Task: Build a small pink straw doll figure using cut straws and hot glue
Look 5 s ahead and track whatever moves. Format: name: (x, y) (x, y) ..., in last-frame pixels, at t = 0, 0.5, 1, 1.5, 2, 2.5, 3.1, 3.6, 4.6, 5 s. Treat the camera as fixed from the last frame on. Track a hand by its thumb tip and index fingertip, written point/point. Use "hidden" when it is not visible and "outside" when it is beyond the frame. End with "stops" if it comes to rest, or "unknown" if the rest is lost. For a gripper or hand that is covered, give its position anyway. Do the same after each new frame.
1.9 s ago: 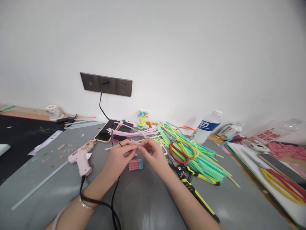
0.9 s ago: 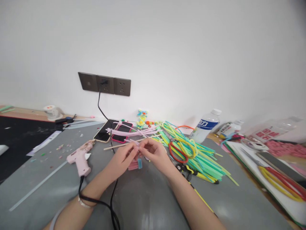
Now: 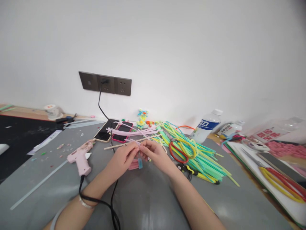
small folded pink pipe-cleaner piece: (139, 145) (138, 145) (130, 139) (133, 146) (133, 151) (135, 153) (137, 147) stops
pink pipe cleaner: hidden hidden (142, 145) (139, 142) (166, 140) (168, 141) (156, 142) (156, 143) (161, 147) (161, 148)
left hand: (138, 148)/(138, 157) (138, 147)/(138, 155) (129, 140)/(129, 145) (131, 146)/(133, 148) (130, 150)/(133, 147) (135, 155)/(134, 154) (136, 148)/(136, 149) (136, 148)/(137, 147) (135, 146)/(134, 149) (134, 148)/(134, 149)
right hand: (139, 146)/(141, 152) (139, 146)/(140, 150) (150, 139)/(149, 139) (148, 145)/(148, 146) (148, 138)/(150, 139) (150, 136)/(150, 137) (139, 145)/(140, 146) (138, 145)/(140, 146) (140, 145)/(139, 146) (141, 147)/(140, 147)

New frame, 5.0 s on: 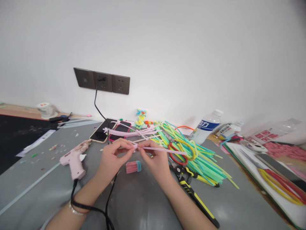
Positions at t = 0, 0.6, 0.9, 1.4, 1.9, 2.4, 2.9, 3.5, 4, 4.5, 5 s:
small folded pink pipe-cleaner piece: (135, 146) (136, 146) (136, 147) (132, 153) hidden hidden hidden hidden hidden hidden hidden
pink pipe cleaner: (161, 150) (160, 160) (158, 158) (156, 150) (156, 149) (150, 170) (158, 153) (153, 142) (150, 142) (144, 142) (143, 139)
left hand: (132, 150)/(132, 151) (133, 150)/(135, 150) (134, 151)/(138, 149) (132, 149)/(135, 153) (137, 150)/(132, 156) (134, 145)/(131, 153) (135, 145)/(131, 155) (134, 155)/(135, 161) (141, 154)/(136, 161) (141, 159)/(135, 163) (139, 153)/(132, 160)
right hand: (139, 148)/(138, 149) (142, 149)/(140, 151) (140, 150)/(138, 151) (139, 147)/(138, 150) (138, 149)/(138, 152) (134, 154)/(137, 156) (136, 150)/(136, 151) (137, 150)/(139, 154) (140, 152)/(140, 155) (139, 150)/(140, 154) (137, 150)/(138, 154)

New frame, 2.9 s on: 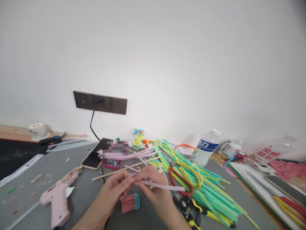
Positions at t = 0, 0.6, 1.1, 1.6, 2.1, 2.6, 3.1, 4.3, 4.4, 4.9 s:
pink pipe cleaner: (159, 186) (153, 170) (149, 172) (143, 170) (142, 166) (145, 169) (153, 181) (149, 198) (150, 196) (148, 174)
left hand: (133, 175)/(128, 187) (131, 187)/(133, 195) (139, 188)/(134, 197) (139, 194)/(132, 199) (137, 185)/(128, 194) (138, 188)/(129, 195) (136, 181)/(130, 190) (133, 175)/(126, 187) (133, 175)/(127, 187) (133, 180)/(129, 187)
right hand: (134, 181)/(134, 183) (135, 183)/(137, 186) (138, 186)/(138, 188) (137, 182)/(138, 186) (135, 181)/(136, 185) (135, 183)/(136, 184) (134, 179)/(135, 184) (132, 185)/(132, 188) (133, 183)/(134, 187) (136, 178)/(134, 180)

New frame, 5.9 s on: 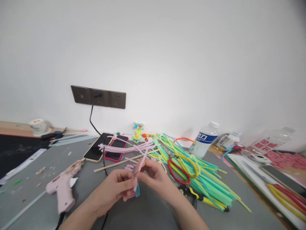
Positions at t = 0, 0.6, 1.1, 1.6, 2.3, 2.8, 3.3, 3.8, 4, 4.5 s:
pink pipe cleaner: (142, 164) (146, 181) (147, 174) (143, 162) (145, 166) (144, 164) (144, 164) (142, 181) (139, 181) (137, 180)
left hand: (139, 180)/(133, 190) (133, 168)/(132, 174) (134, 169)/(133, 167) (136, 171)/(132, 173) (135, 171)/(133, 170) (134, 173)/(132, 171) (134, 171)/(132, 172) (133, 166)/(129, 177) (132, 165)/(129, 179) (131, 164)/(127, 177)
right hand: (136, 174)/(136, 176) (135, 175)/(134, 177) (135, 171)/(133, 174) (135, 169)/(136, 168) (135, 168)/(136, 170) (136, 166)/(136, 168) (135, 167)/(135, 172) (136, 173)/(133, 176) (135, 173)/(133, 176) (132, 172)/(132, 175)

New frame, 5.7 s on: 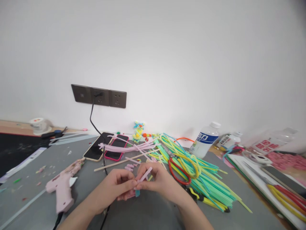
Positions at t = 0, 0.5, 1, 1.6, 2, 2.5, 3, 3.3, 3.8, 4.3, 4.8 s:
pink pipe cleaner: (144, 177) (143, 168) (143, 166) (144, 167) (137, 177) (142, 172) (143, 187) (143, 180) (137, 167) (134, 169) (131, 167)
left hand: (139, 180)/(132, 191) (139, 177)/(135, 179) (137, 175)/(136, 180) (136, 169)/(134, 173) (133, 166)/(130, 176) (136, 169)/(133, 179) (144, 195)/(139, 203) (141, 183)/(137, 192) (135, 168)/(134, 175) (132, 167)/(133, 172) (132, 166)/(134, 173)
right hand: (134, 188)/(138, 184) (134, 173)/(138, 176) (136, 170)/(136, 173) (137, 168)/(139, 172) (137, 170)/(134, 175) (136, 174)/(136, 177) (140, 200)/(138, 190) (140, 184)/(140, 183) (138, 168)/(138, 173) (136, 171)/(132, 175) (135, 173)/(132, 176)

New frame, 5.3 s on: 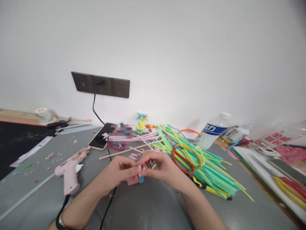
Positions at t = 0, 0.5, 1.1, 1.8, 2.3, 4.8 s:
pink pipe cleaner: (141, 169) (140, 170) (139, 164) (137, 163) (136, 165) (132, 168)
left hand: (143, 169)/(138, 179) (142, 165)/(138, 175) (139, 163)/(138, 170) (137, 162)/(138, 166) (132, 162)/(134, 162) (104, 167)/(103, 134)
right hand: (140, 173)/(138, 165) (139, 170)/(142, 169) (140, 161)/(140, 164) (138, 164)/(138, 164) (138, 166)/(138, 167) unknown

